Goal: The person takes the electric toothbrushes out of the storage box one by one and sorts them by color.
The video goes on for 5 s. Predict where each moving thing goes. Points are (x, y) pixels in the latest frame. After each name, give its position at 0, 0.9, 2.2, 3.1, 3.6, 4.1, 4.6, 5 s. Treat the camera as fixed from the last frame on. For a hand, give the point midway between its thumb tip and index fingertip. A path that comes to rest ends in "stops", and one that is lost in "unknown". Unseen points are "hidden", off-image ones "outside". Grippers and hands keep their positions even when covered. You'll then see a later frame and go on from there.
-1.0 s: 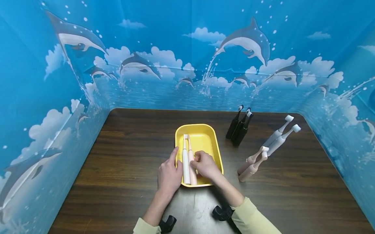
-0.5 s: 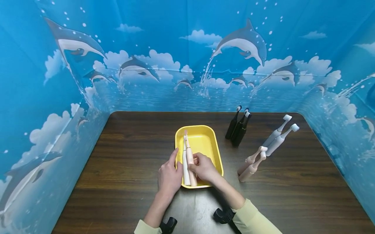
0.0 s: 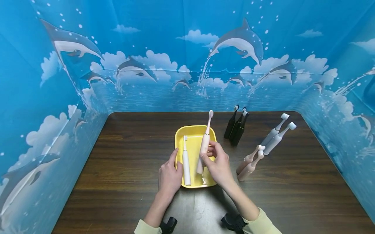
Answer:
pink electric toothbrush: (205, 144) (231, 151) (301, 158) (270, 161) (260, 165) (257, 166) stops
right hand: (199, 149) (223, 159) (286, 163) (263, 165) (254, 168) (251, 169) (252, 168) (262, 166)

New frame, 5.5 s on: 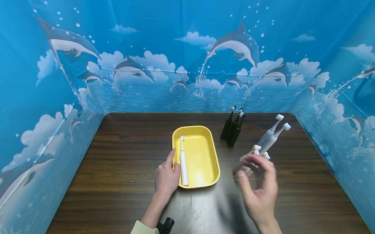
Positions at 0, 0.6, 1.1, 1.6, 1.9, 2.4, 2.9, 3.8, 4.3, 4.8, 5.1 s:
white electric toothbrush: (183, 161) (183, 161) (183, 161) (182, 160) (182, 158) (189, 150) (195, 141) (210, 129) (235, 118) (251, 119) (259, 121)
right hand: (242, 163) (181, 154) (182, 157) (177, 166) (177, 162) (183, 153) (189, 146) (204, 133) (230, 123) (246, 123) (254, 125)

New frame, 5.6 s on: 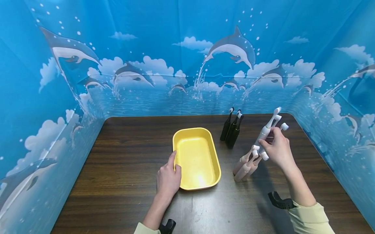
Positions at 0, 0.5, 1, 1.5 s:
white electric toothbrush: (264, 132) (273, 144) (280, 144) hidden
right hand: (260, 136) (267, 148) (275, 147) unknown

